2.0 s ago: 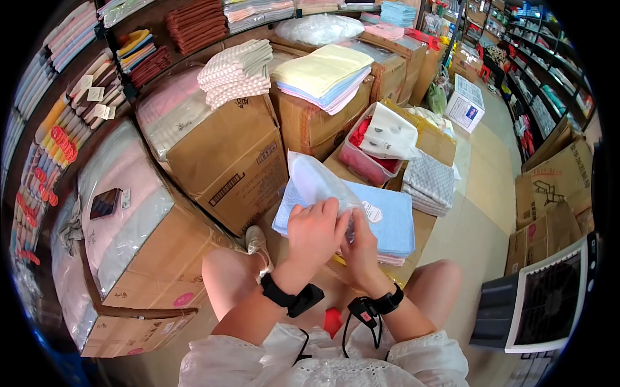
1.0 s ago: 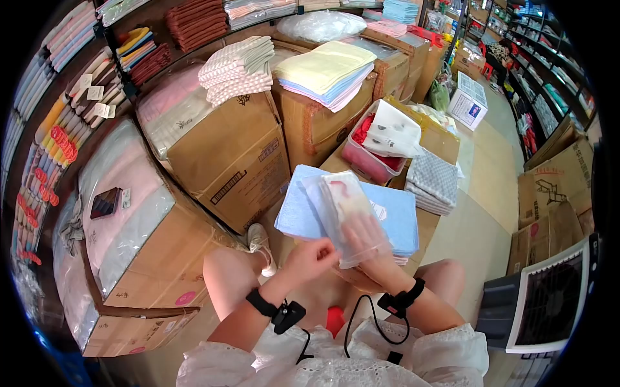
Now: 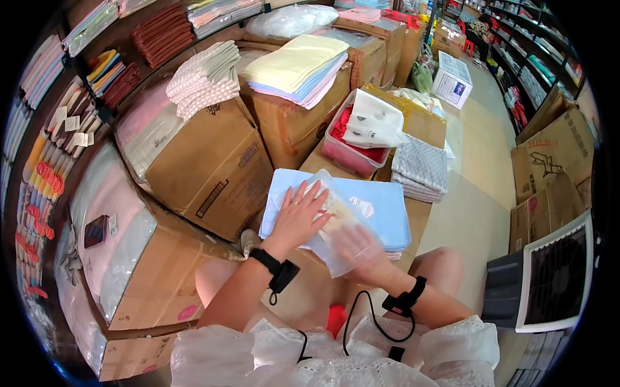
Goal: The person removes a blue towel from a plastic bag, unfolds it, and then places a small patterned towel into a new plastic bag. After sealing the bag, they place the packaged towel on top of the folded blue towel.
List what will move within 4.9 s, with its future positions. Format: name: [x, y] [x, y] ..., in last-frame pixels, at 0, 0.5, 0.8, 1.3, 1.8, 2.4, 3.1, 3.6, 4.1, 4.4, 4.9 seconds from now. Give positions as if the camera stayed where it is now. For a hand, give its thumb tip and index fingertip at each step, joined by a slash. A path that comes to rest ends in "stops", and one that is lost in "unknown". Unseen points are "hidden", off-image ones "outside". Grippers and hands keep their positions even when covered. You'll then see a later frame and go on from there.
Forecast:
translucent plastic bag: [335, 224] [331, 225] [328, 220] [321, 234] [324, 233] [328, 232] [329, 234] [329, 230] [327, 231] [347, 196] [343, 210]
small white patterned towel with label and pink hook: [335, 222] [333, 223] [329, 219] [322, 233] [326, 232] [328, 232] [331, 233] [331, 228] [325, 225] [346, 190] [345, 202]
left hand: [328, 216]/[325, 191] [336, 229]/[335, 200] [355, 284]/[363, 259] [326, 251]/[324, 247] [328, 259]/[330, 256] [334, 268]/[337, 258] [339, 278]/[345, 275] [335, 278]/[344, 287] [315, 274]/[324, 288] [324, 240]/[329, 254] [324, 251]/[312, 241]
right hand: [344, 262]/[338, 245] [373, 277]/[370, 268] [382, 226]/[385, 221] [351, 228]/[354, 230] [353, 224]/[355, 229] [354, 223]/[355, 228] [354, 221]/[355, 227] [357, 222]/[357, 226] [357, 220]/[355, 229] [380, 201]/[377, 204] [365, 259]/[376, 222]

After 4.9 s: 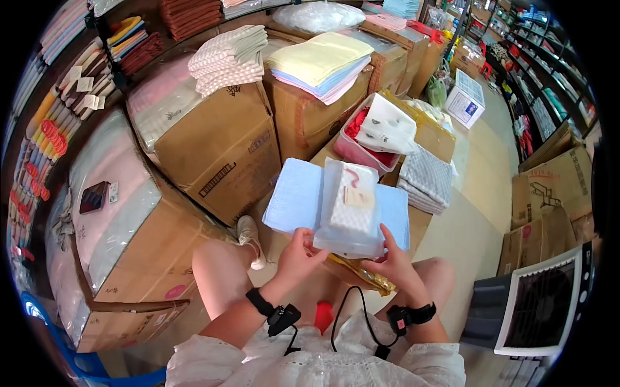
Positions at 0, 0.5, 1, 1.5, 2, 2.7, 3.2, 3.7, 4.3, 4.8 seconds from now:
translucent plastic bag: [351, 208] [350, 208] [353, 194] [342, 216] [339, 219] [326, 229] [333, 252] [343, 245] [335, 217] [336, 218]
small white patterned towel with label and pink hook: [354, 200] [351, 199] [352, 184] [345, 210] [343, 210] [329, 221] [334, 254] [348, 245] [343, 212] [344, 212]
left hand: [327, 245]/[316, 234] [331, 243]/[318, 226] [325, 199]/[316, 190] [297, 236]/[304, 234] [312, 244]/[318, 239] [312, 234]/[314, 222] [318, 232]/[319, 220] [326, 248]/[329, 246] [315, 230]/[314, 222] [314, 227]/[316, 220]
right hand: [365, 258]/[380, 224] [374, 242]/[380, 222] [393, 208]/[394, 197] [367, 260]/[379, 234] [362, 245]/[355, 244] [355, 263]/[352, 259] [348, 251]/[346, 237] [366, 222]/[362, 218] [374, 213]/[367, 216] [368, 212]/[365, 217]

